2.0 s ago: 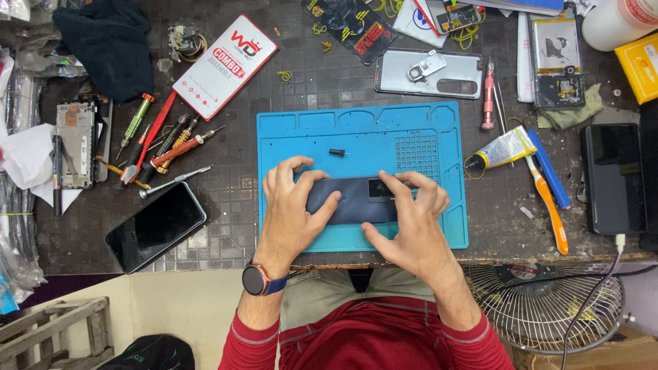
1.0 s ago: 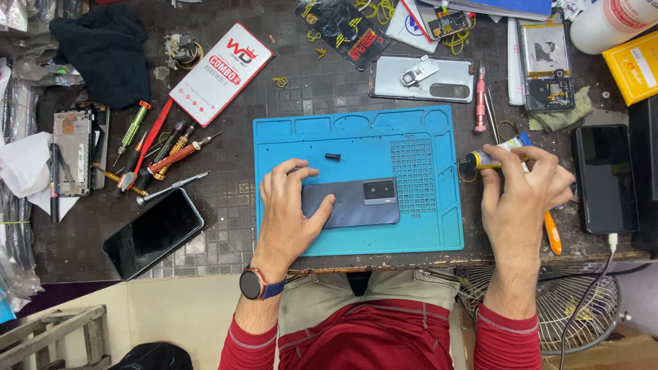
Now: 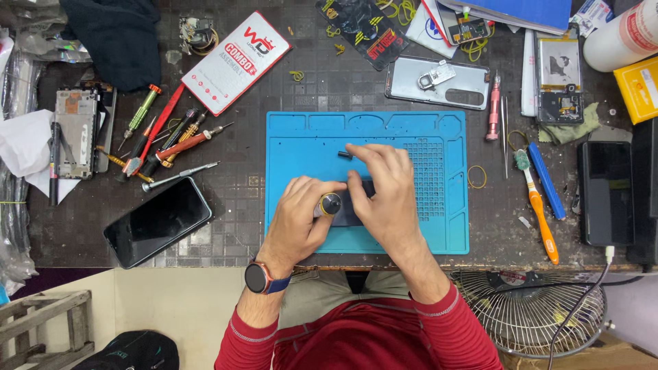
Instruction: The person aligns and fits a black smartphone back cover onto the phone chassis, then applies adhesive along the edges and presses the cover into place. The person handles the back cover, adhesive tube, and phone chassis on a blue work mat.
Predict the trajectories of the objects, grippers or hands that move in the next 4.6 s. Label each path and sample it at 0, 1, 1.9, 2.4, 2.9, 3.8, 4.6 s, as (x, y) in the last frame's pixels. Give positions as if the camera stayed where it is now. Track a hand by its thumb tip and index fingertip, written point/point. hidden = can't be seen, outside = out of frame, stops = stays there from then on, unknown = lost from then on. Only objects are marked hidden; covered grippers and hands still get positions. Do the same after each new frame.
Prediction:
dark blue smartphone: (350, 203) (350, 203) (350, 203) (350, 203) (350, 203) (361, 205) (370, 202)
yellow adhesive tube: (328, 205) (334, 206) (335, 206) (336, 206) (336, 210) (411, 192) (507, 175)
small black tube cap: (344, 155) (378, 202) (367, 202) (365, 202) (355, 208) (459, 190) (541, 151)
left hand: (335, 207)/(340, 185) (348, 216)/(338, 195) (348, 216)/(338, 195) (348, 216)/(338, 196) (346, 218)/(338, 197) (358, 234)/(350, 187) (364, 228)/(354, 192)
right hand: (354, 174)/(350, 150) (372, 207)/(374, 194) (363, 206)/(364, 197) (364, 206)/(367, 195) (352, 210)/(358, 203) (422, 192)/(436, 185) (408, 222)/(410, 196)

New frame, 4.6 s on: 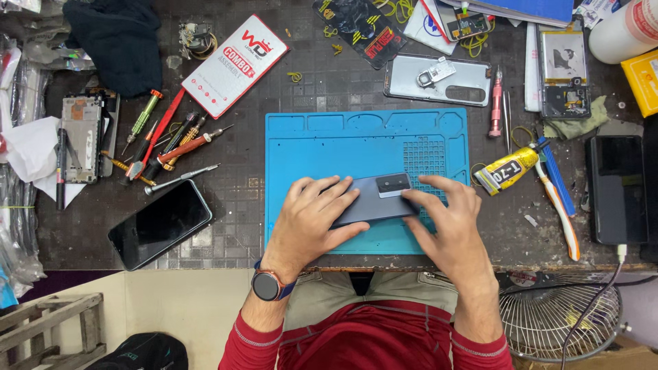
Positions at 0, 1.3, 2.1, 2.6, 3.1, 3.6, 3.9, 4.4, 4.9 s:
left hand: (365, 227)/(354, 190) (356, 223)/(357, 209) (355, 223)/(357, 210) (354, 222)/(356, 210) (355, 224)/(349, 204) (354, 224)/(345, 212) (353, 221)/(343, 211) (352, 214)/(342, 202) (344, 205)/(334, 195)
right hand: (409, 220)/(411, 194) (383, 216)/(386, 207) (382, 223)/(383, 191) (380, 230)/(376, 208) (380, 224)/(377, 207) (381, 225)/(378, 207) (381, 224)/(381, 206) (387, 218)/(389, 202) (393, 212)/(397, 196)

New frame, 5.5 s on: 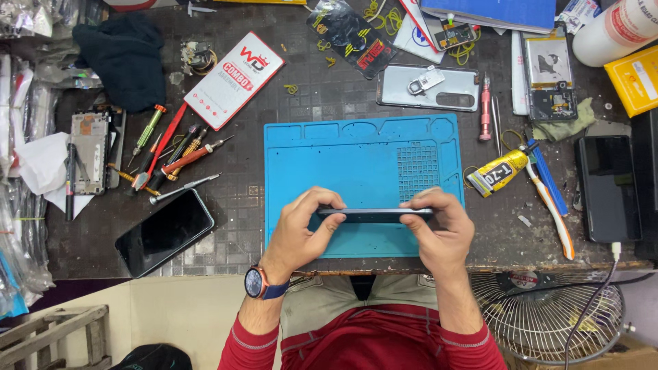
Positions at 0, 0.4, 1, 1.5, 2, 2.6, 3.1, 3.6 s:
dark blue smartphone: (373, 215) (406, 214) (381, 179) (376, 176) (372, 172) (371, 171) (372, 169) (364, 163)
blue notebook: (491, 12) (491, 12) (491, 12) (491, 12) outside outside outside outside
red and white flat box: (422, 24) (422, 24) (422, 24) (422, 24) (422, 24) (398, 12) (392, 15) (404, 26)
black phone circuit part: (454, 37) (454, 37) (454, 37) (454, 37) (454, 37) (448, 13) (436, 22) (428, 29)
left hand: (346, 216)/(339, 205) (403, 233)/(411, 206) (378, 163)/(412, 164) (368, 157)/(408, 161) (359, 152)/(403, 156) (358, 151)/(402, 154) (350, 147)/(401, 150) (343, 152)/(378, 138)
right hand: (403, 216)/(416, 202) (418, 191)/(423, 164) (439, 63)/(458, 34) (448, 53)/(463, 26) (432, 50)/(462, 25) (448, 24)/(468, 22) (443, 34)/(456, 32) (389, 162)/(384, 156)

